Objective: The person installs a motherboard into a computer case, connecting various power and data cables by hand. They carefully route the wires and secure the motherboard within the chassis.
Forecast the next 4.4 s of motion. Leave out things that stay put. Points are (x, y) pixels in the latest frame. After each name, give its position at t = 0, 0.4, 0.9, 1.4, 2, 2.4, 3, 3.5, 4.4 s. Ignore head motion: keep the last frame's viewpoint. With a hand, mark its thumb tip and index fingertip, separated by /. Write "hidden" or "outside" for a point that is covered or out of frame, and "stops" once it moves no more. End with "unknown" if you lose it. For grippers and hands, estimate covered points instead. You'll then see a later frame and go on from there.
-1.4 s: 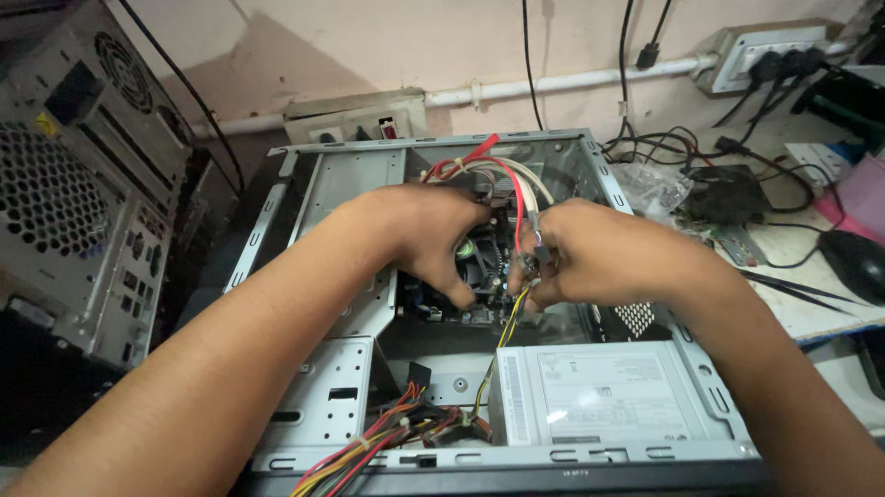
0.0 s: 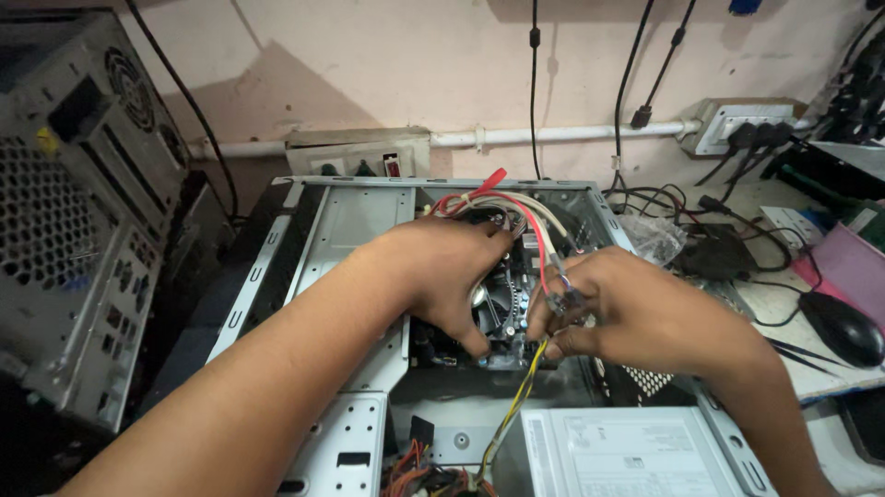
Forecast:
yellow and black power cable: (519, 395) (515, 397) (516, 405) (514, 391) (522, 389) (529, 391) (535, 387) (518, 364) (515, 366)
left hand: (470, 355)/(496, 248) (471, 353)/(494, 248) (466, 358)/(508, 236) (467, 359)/(500, 253) (461, 355)/(488, 264) (462, 348)/(490, 264) (464, 346)/(489, 269) (456, 347)/(494, 237) (471, 356)/(505, 255)
right hand: (546, 357)/(530, 334) (546, 354)/(533, 341) (545, 363)/(543, 348) (551, 356)/(522, 327) (551, 348)/(530, 328) (567, 348)/(552, 327) (575, 350)/(555, 330) (540, 356)/(521, 330) (534, 348)/(514, 336)

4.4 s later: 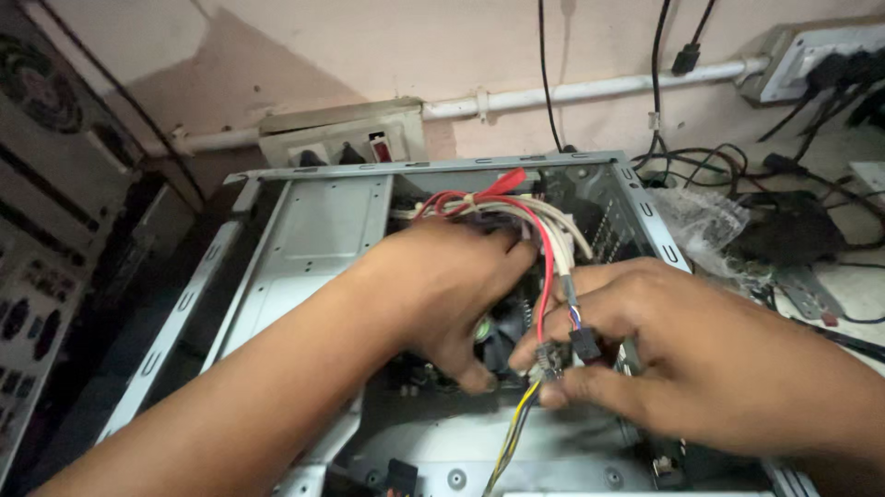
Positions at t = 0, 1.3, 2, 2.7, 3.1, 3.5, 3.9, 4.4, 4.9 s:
black motherboard with CPU fan: (487, 318) (483, 322) (496, 331) (482, 317) (488, 325) (481, 326) (485, 333) (492, 335) (492, 335)
yellow and black power cable: (514, 428) (504, 454) (502, 452) (500, 446) (495, 453) (485, 468) (489, 471) (482, 473) (487, 464)
red and white cable bundle: (509, 204) (486, 217) (493, 223) (483, 205) (483, 212) (465, 221) (475, 225) (479, 227) (485, 226)
left hand: (469, 389)/(511, 261) (455, 392)/(478, 286) (465, 402)/(489, 299) (449, 391)/(473, 293) (449, 390)/(473, 298) (449, 399)/(483, 313) (454, 401)/(485, 305) (465, 405)/(487, 285) (467, 409)/(509, 280)
right hand: (540, 406)/(515, 383) (551, 391)/(511, 377) (544, 404)/(568, 369) (541, 375)/(529, 362) (547, 397)/(517, 366) (539, 421)/(520, 391) (539, 420)/(538, 395) (533, 424)/(538, 400) (535, 418)/(546, 387)

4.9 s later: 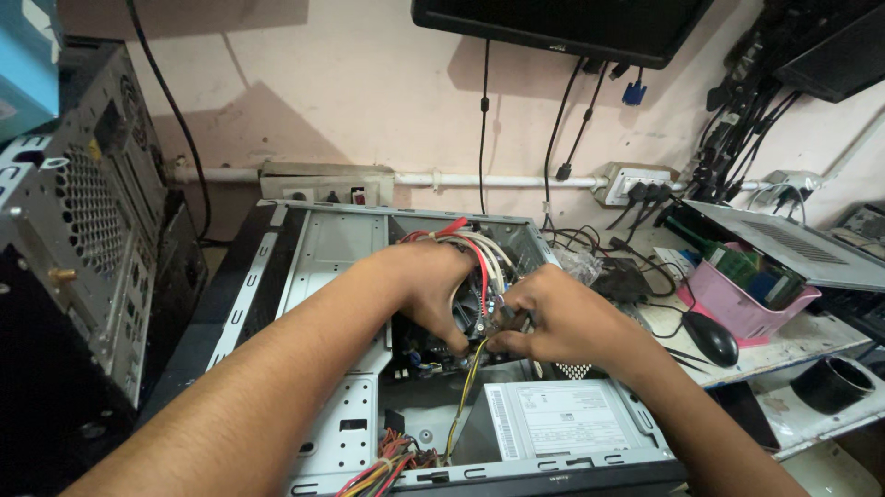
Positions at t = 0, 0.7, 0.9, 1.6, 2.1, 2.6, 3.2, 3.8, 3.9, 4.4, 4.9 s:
yellow and black power cable: (467, 384) (465, 395) (463, 385) (448, 375) (448, 367) (442, 369) (445, 369) (440, 370) (441, 371) (448, 381) (467, 389)
left hand: (452, 356)/(472, 281) (452, 360)/(464, 298) (451, 359)/(465, 302) (445, 355)/(459, 299) (444, 355)/(457, 303) (443, 354)/(458, 303) (444, 354)/(456, 305) (445, 349)/(455, 291) (444, 350)/(460, 293) (446, 348)/(464, 283) (446, 343)/(475, 274)
right hand: (496, 350)/(500, 334) (504, 359)/(488, 342) (503, 354)/(487, 340) (504, 352)/(486, 334) (500, 351)/(487, 335) (494, 350)/(484, 336) (505, 349)/(488, 331) (497, 348)/(488, 329) (499, 349)/(488, 328) (493, 350)/(509, 274) (495, 348)/(513, 256)

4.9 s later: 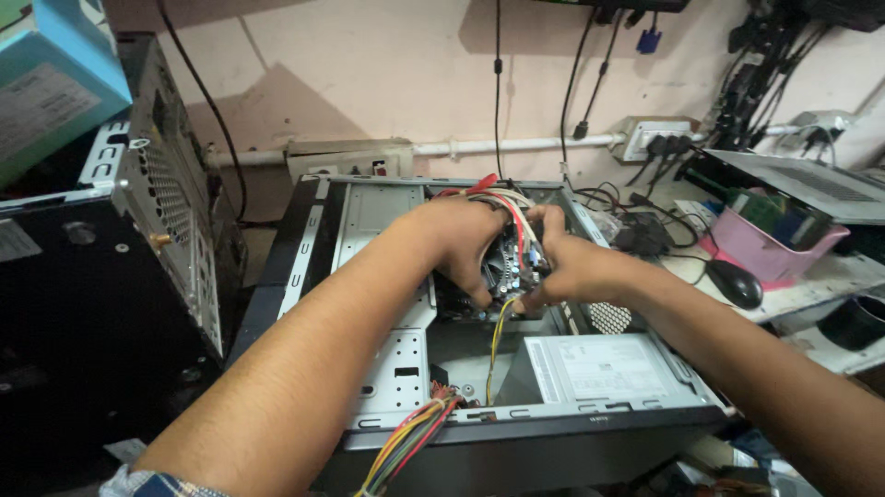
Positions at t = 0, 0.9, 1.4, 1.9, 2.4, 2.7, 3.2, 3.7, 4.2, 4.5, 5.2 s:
black motherboard with CPU fan: (498, 265) (508, 270) (510, 303) (526, 322) (516, 328) (519, 334) (523, 327) (527, 332) (530, 329) stops
yellow and black power cable: (496, 338) (510, 374) stops
red and white cable bundle: (498, 197) (487, 206) (503, 214) (503, 229) (503, 228) (507, 258) stops
left hand: (473, 304)/(497, 239) (484, 314)/(501, 246) (497, 335)/(488, 274) (515, 359)/(525, 296) (501, 348)/(517, 301) (500, 367)/(491, 325) (498, 372)/(493, 331) (512, 371)/(519, 318) (519, 371)/(499, 326) (515, 370)/(511, 318) (510, 364)/(515, 322)
right hand: (519, 307)/(532, 220) (528, 313)/(538, 222) (528, 251)/(541, 195) (548, 213)/(534, 214) (550, 219)/(535, 215) (580, 207)/(558, 194) (614, 191)/(589, 201) (610, 189)/(583, 201) stops

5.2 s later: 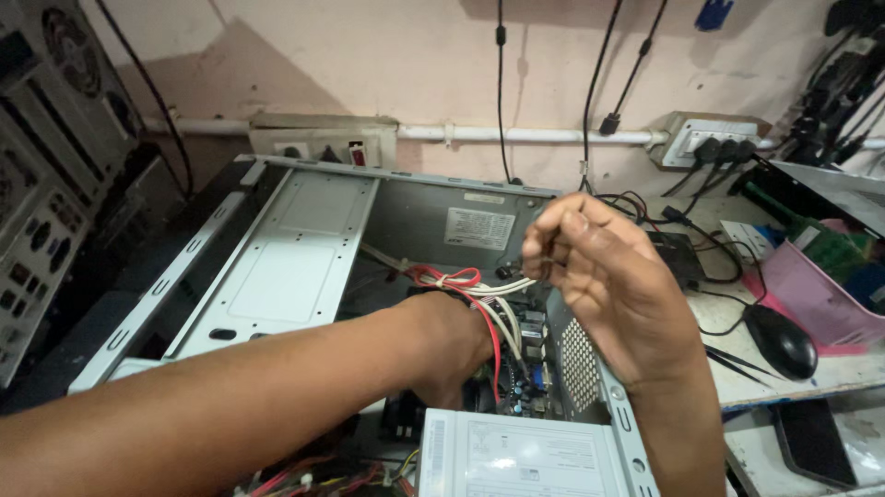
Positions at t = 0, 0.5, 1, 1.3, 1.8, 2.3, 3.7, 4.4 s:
black motherboard with CPU fan: (478, 381) (479, 375) (482, 372) (483, 372) (453, 374) (446, 364) (452, 389) (462, 373)
left hand: (447, 419)/(471, 360) (461, 423)/(466, 358) (464, 421)/(466, 361) (455, 402)/(466, 362) (479, 380)/(465, 340) (405, 226)/(427, 204) (420, 431)/(419, 356) (459, 415)/(509, 346)
right hand: (580, 219)/(546, 230) (578, 215)/(547, 230) (578, 212)/(548, 225) (578, 213)/(549, 224) (582, 205)/(551, 225) (533, 248)/(515, 256) (642, 367)/(641, 367) (640, 348)/(641, 347)

